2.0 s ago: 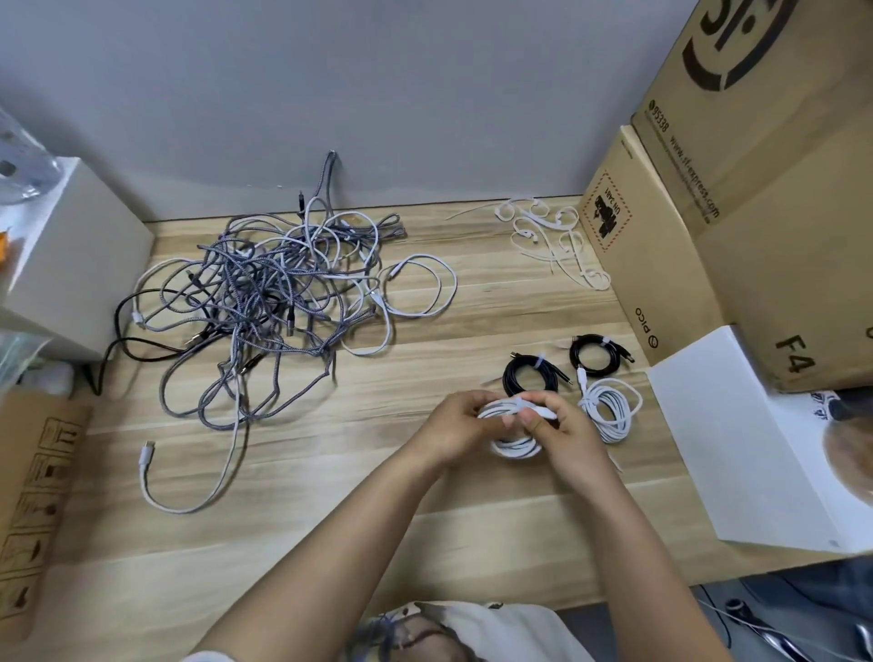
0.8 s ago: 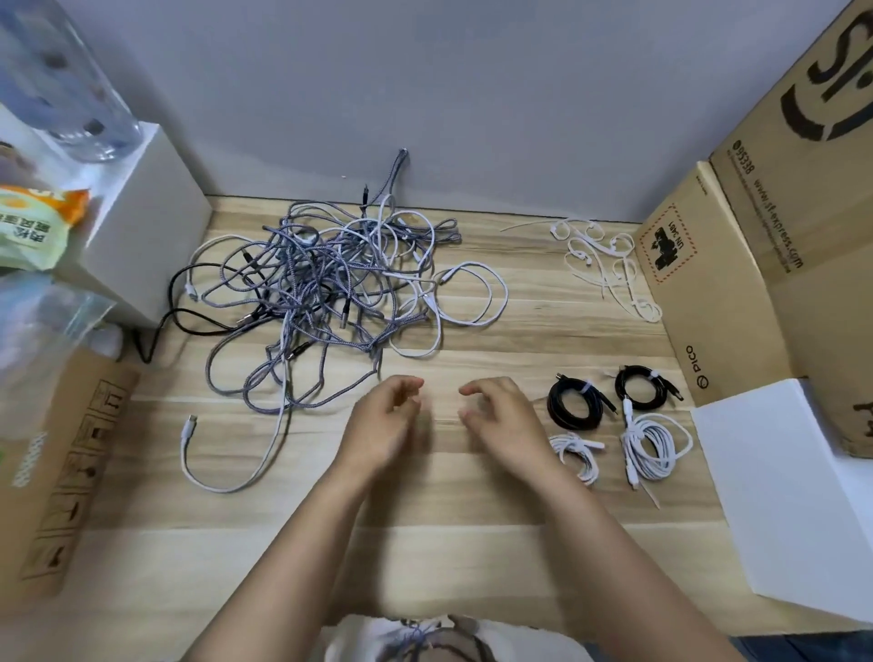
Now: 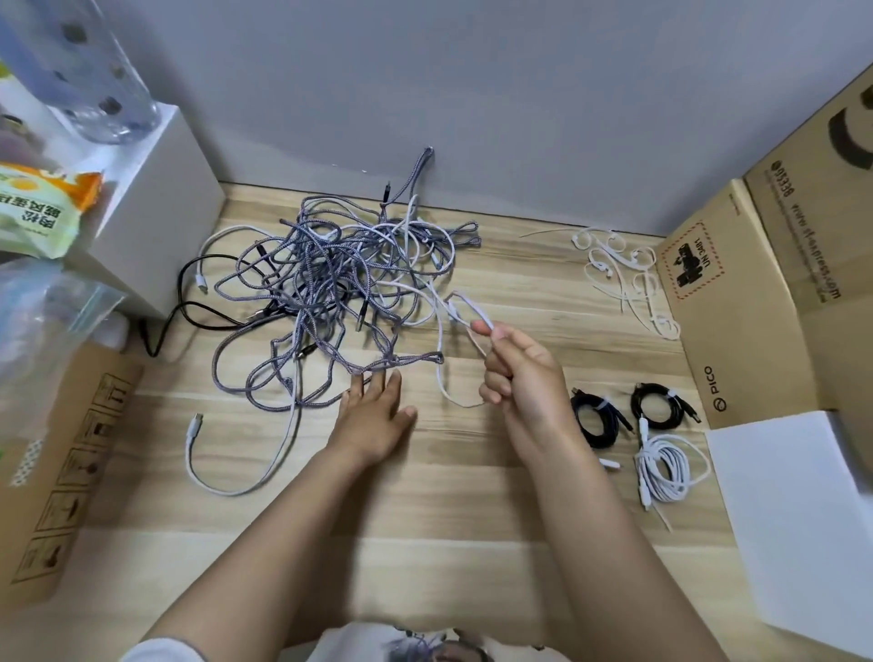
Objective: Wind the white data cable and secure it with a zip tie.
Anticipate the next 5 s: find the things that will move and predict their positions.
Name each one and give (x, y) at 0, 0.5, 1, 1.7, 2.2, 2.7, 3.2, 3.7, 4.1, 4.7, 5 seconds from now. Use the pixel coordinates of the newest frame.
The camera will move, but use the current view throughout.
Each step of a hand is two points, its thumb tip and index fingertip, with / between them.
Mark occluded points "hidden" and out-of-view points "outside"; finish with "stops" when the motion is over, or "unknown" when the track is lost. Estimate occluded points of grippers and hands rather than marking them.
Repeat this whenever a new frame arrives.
white data cable: (464, 334) (490, 341) (471, 365) (433, 386) (474, 401) (461, 400) (470, 414) (490, 418) (481, 411) (465, 374) (448, 371)
left hand: (413, 404)/(393, 366) (395, 312)/(405, 309) (443, 292)/(471, 310) (451, 354)/(466, 375) (402, 370)/(420, 365) (426, 358)/(439, 355) (383, 353)/(367, 329) (403, 351)/(415, 369) (469, 355)/(487, 362) (387, 269)/(395, 272) (451, 276)/(449, 259)
right hand: (491, 327)/(472, 325) (535, 345)/(513, 342) (488, 391)/(493, 433) (466, 368)/(448, 374) (533, 340)/(522, 327) (498, 375)/(482, 392) (524, 361)/(565, 374) (530, 361)/(554, 395) (475, 382)/(487, 378) (516, 407)/(613, 441) (489, 303)/(489, 350)

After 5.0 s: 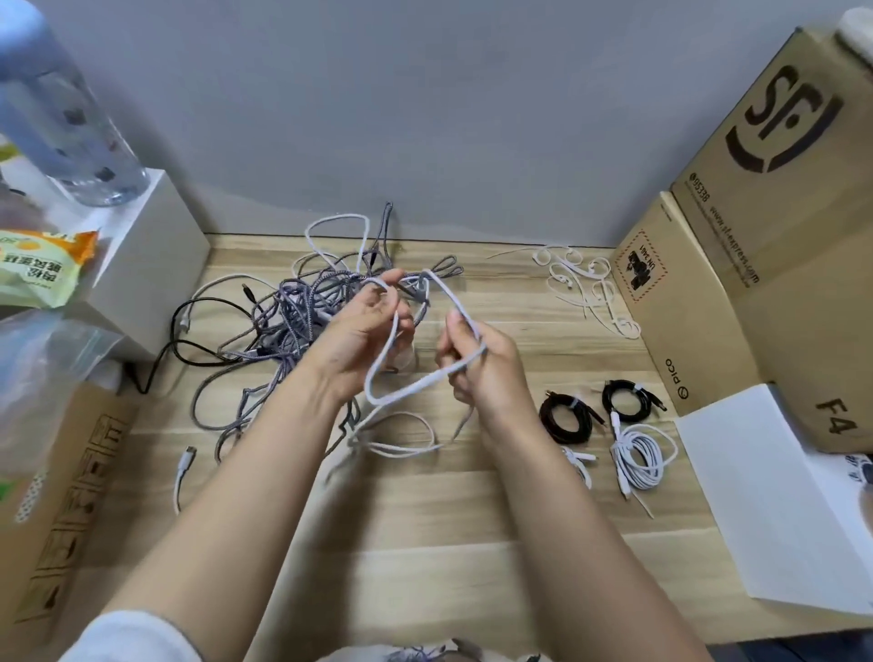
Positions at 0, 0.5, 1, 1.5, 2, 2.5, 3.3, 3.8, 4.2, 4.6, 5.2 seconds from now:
white data cable: (419, 375) (445, 390) (526, 391) (524, 389) (507, 436) (482, 460) (480, 474) (460, 487) (439, 471) (454, 473) (433, 464)
left hand: (410, 288)/(410, 276) (389, 301)/(399, 303) (421, 382)/(423, 382) (398, 393)/(402, 367) (448, 367)/(445, 371) (412, 328)/(407, 344) (411, 351)/(426, 368) (445, 342)/(465, 368) (438, 359)/(454, 336) (483, 392)/(484, 441) (470, 334)/(515, 322)
right hand: (444, 309)/(447, 347) (419, 319)/(432, 351) (487, 307)/(520, 352) (489, 315)/(515, 352) (476, 350)/(492, 391) (443, 468)/(446, 502) (462, 391)/(435, 402) (457, 388)/(457, 430) (426, 435)/(433, 476) (434, 427)/(436, 399) (458, 374)/(456, 413)

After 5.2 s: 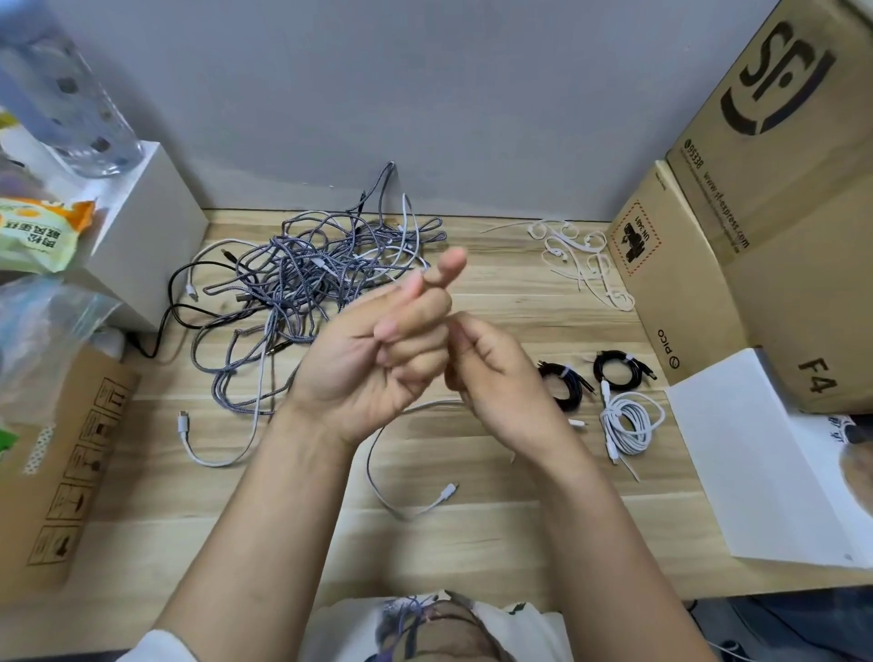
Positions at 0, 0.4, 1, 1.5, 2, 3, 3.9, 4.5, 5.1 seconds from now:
white data cable: (409, 407) (421, 355) (421, 382) (408, 323) (434, 351) (417, 321) (416, 317) (415, 370) (483, 372)
left hand: (443, 280)/(486, 268) (435, 295)/(448, 260) (449, 322)/(455, 403) (409, 264)/(451, 243) (449, 335)/(460, 360) (443, 294)/(446, 261) (407, 273)/(439, 299) (437, 300)/(466, 343) (518, 328)/(462, 429)
right hand: (437, 325)/(433, 362) (411, 384)/(422, 405) (414, 354)/(439, 347) (405, 361)/(401, 397) (406, 372)/(419, 392) (414, 385)/(417, 405) (443, 328)/(429, 348) (381, 402)/(405, 417) (441, 391)/(457, 381)

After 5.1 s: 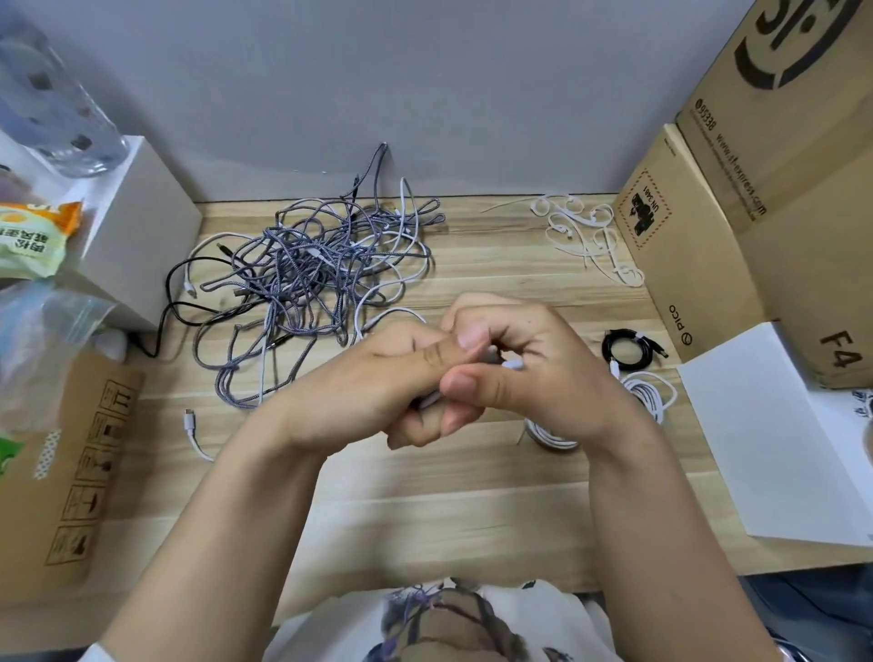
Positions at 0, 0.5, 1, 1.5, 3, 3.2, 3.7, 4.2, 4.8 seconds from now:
white data cable: (471, 369) (502, 259) (484, 249) (462, 247) (444, 299) (441, 302) (439, 304) (420, 306) (423, 299)
white zip tie: (506, 203) (506, 203) (506, 203) (501, 209) (424, 284) (417, 277) (439, 247) (428, 263) (439, 303)
left hand: (508, 320)/(450, 430) (458, 188)/(459, 273) (468, 222)/(471, 245) (447, 222)/(452, 246) (469, 306)/(456, 304) (459, 308)/(448, 314) (468, 305)/(461, 319) (457, 313)/(451, 343) (434, 289)/(457, 338)
right hand: (426, 392)/(444, 379) (459, 204)/(522, 263) (498, 190)/(497, 225) (520, 228)/(515, 221) (451, 324)/(455, 337) (439, 340)/(441, 339) (450, 329)/(446, 318) (444, 300)/(444, 305) (457, 326)/(484, 367)

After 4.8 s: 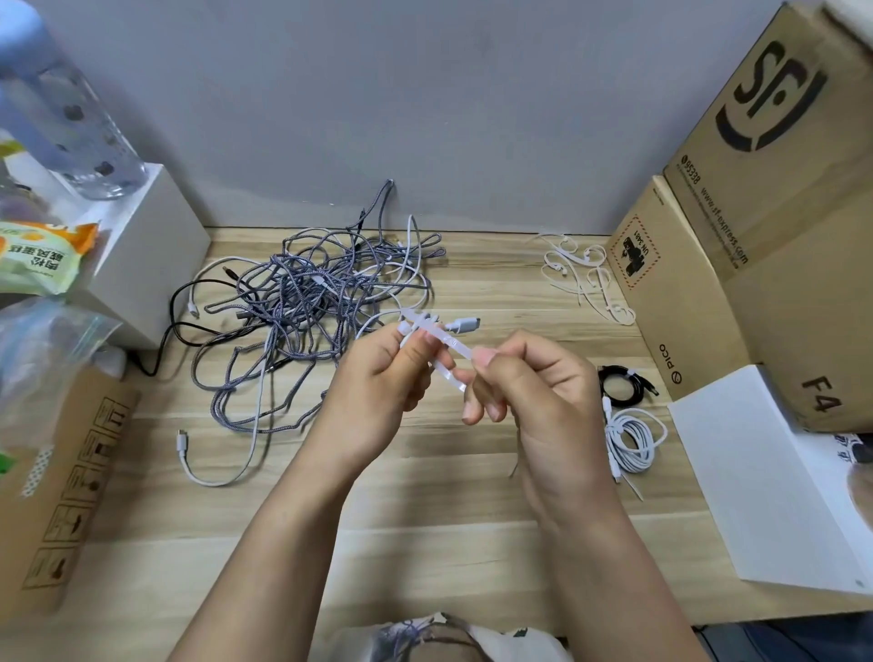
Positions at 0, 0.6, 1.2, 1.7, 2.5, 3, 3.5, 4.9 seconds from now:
white data cable: (426, 332) (426, 333) (428, 334) (424, 355) (411, 350) (406, 351) (416, 357) (420, 371)
white zip tie: (443, 338) (441, 349) (442, 351) (438, 364) (438, 376) (458, 437) (427, 379) (426, 376)
left hand: (436, 323)/(457, 370) (440, 326)/(457, 370) (442, 332)/(448, 376) (466, 370)/(436, 400) (427, 345)/(429, 378) (433, 361)/(402, 386) (441, 362)/(409, 392) (453, 365)/(433, 417)
right hand: (459, 360)/(483, 400) (467, 362)/(474, 406) (466, 360)/(469, 401) (434, 365)/(465, 396) (465, 357)/(468, 380) (419, 390)/(445, 400) (436, 397)/(423, 415) (431, 386)/(438, 420)

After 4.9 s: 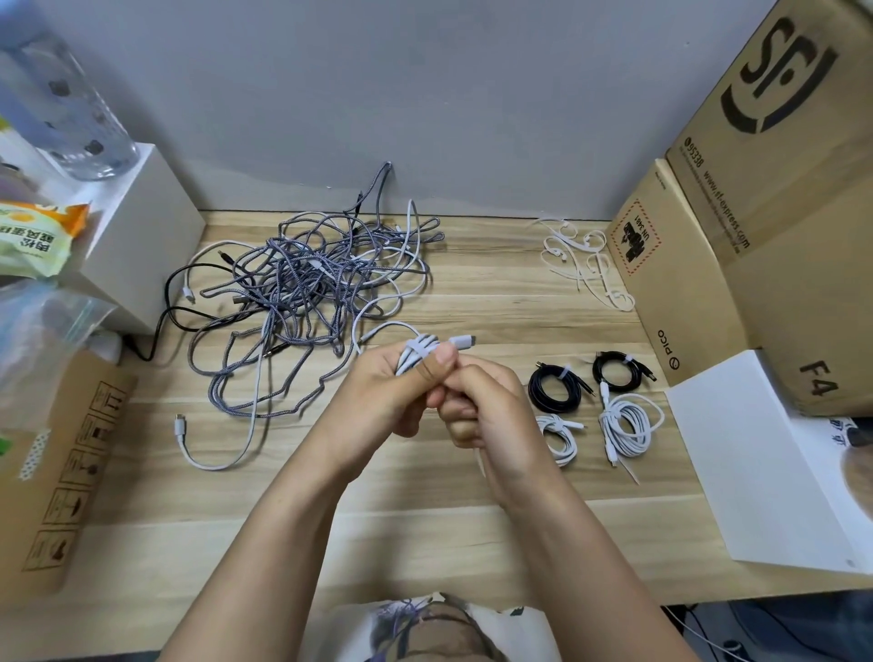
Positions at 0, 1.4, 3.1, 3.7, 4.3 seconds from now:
white data cable: (420, 354) (435, 361) (442, 402) (443, 408) hidden
white zip tie: (426, 358) (550, 282) (462, 399) (449, 401) hidden
left hand: (453, 347)/(433, 399) (467, 364)/(423, 392) (459, 415)/(423, 421) (466, 459)/(447, 433) (474, 437)/(478, 394)
right hand: (431, 369)/(438, 402) (539, 305)/(521, 327) (422, 400)/(441, 388) (420, 397)/(424, 398) (383, 374)/(388, 372)

